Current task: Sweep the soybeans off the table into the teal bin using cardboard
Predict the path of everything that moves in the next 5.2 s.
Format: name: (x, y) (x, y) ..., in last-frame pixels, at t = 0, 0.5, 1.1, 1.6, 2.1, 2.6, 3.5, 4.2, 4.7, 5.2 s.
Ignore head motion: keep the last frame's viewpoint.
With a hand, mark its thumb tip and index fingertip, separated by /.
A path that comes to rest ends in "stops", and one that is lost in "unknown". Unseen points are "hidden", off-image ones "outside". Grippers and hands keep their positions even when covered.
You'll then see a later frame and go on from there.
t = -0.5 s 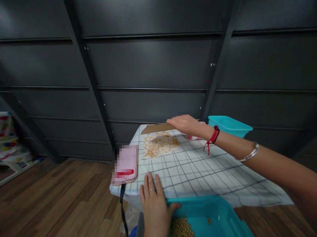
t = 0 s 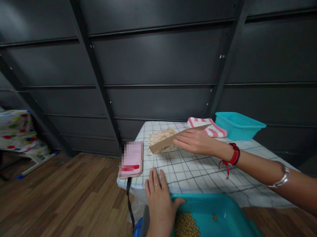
brown cardboard piece: (176, 138) (179, 140) (169, 143) (157, 133) (153, 139) (165, 137) (206, 151) (218, 151) (226, 155) (226, 154)
pile of soybeans: (161, 139) (159, 141) (156, 141) (166, 144) (167, 144) (155, 144) (168, 142) stops
right hand: (180, 143)/(175, 142) (184, 144)/(180, 146) (177, 145)/(173, 146) (161, 128)/(160, 131) (158, 128)/(158, 132) (170, 127)/(171, 132) (217, 148)/(207, 147) (225, 152)/(213, 150) (237, 156)/(222, 154) (235, 156)/(222, 154)

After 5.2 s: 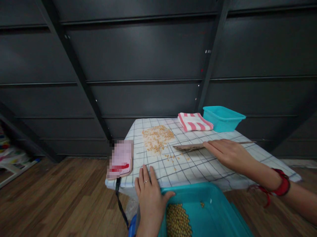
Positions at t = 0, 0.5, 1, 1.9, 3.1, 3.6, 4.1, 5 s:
brown cardboard piece: (208, 145) (209, 152) (208, 153) (201, 156) (213, 179) (218, 178) (199, 148) (199, 151)
right hand: (215, 147)/(204, 146) (219, 155)/(207, 154) (221, 155)/(208, 156) (210, 156)/(201, 158) (232, 187)/(214, 183) (244, 192)/(219, 187) (205, 145)/(196, 146) (208, 149)/(198, 151)

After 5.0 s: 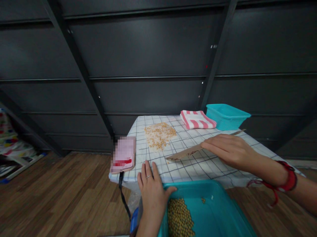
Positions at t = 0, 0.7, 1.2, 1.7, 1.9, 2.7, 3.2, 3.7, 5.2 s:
brown cardboard piece: (203, 148) (207, 159) (220, 184) (200, 157) (193, 148) (187, 129) (187, 130) (191, 129) (193, 130)
left hand: (169, 184)/(153, 163) (167, 184)/(153, 163) (162, 184)/(153, 163) (168, 184)/(153, 163) stops
right hand: (212, 146)/(202, 148) (219, 158)/(212, 164) (252, 193)/(231, 186) (210, 162)/(202, 164) (201, 150)/(192, 150) (194, 127)/(183, 125) (193, 129)/(181, 126) (196, 128)/(184, 125) (201, 128)/(189, 129)

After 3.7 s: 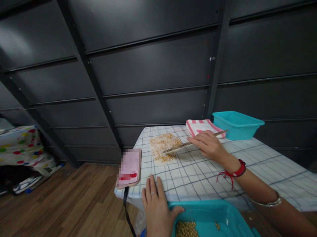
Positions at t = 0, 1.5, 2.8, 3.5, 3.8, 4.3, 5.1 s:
brown cardboard piece: (192, 143) (195, 144) (196, 150) (204, 157) (209, 161) (213, 168) (224, 170)
right hand: (198, 142)/(185, 139) (203, 141)/(190, 142) (205, 146)/(192, 147) (213, 151)/(200, 153) (223, 158)/(207, 160) (227, 163)/(212, 166) (239, 167)/(220, 169)

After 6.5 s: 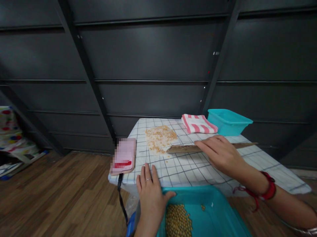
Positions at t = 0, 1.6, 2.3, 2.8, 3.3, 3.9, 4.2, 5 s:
brown cardboard piece: (208, 147) (221, 178) (190, 138) (184, 142) (190, 152) (190, 154) (190, 157) (190, 158)
right hand: (210, 147)/(195, 145) (241, 177)/(225, 178) (193, 137)/(181, 136) (187, 140)/(177, 141) (197, 152)/(184, 153) (195, 152)/(183, 153) (197, 155)/(186, 157) (191, 167)/(182, 164)

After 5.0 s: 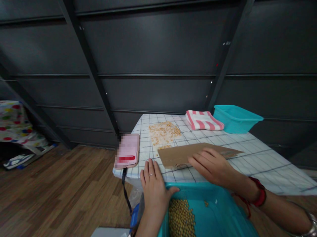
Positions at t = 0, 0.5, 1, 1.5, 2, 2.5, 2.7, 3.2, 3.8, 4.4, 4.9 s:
brown cardboard piece: (197, 155) (197, 138) (195, 145) (194, 147) (197, 149) (222, 174) (228, 175) (193, 139) (195, 145) (194, 144) (197, 150)
right hand: (197, 165)/(188, 161) (199, 141)/(189, 140) (197, 145)/(188, 145) (199, 147)/(187, 147) (204, 149)/(191, 151) (236, 175)/(230, 181) (241, 169)/(231, 173) (193, 137)/(182, 138) (195, 144)/(185, 144) (189, 146)/(183, 144) (199, 151)/(190, 153)

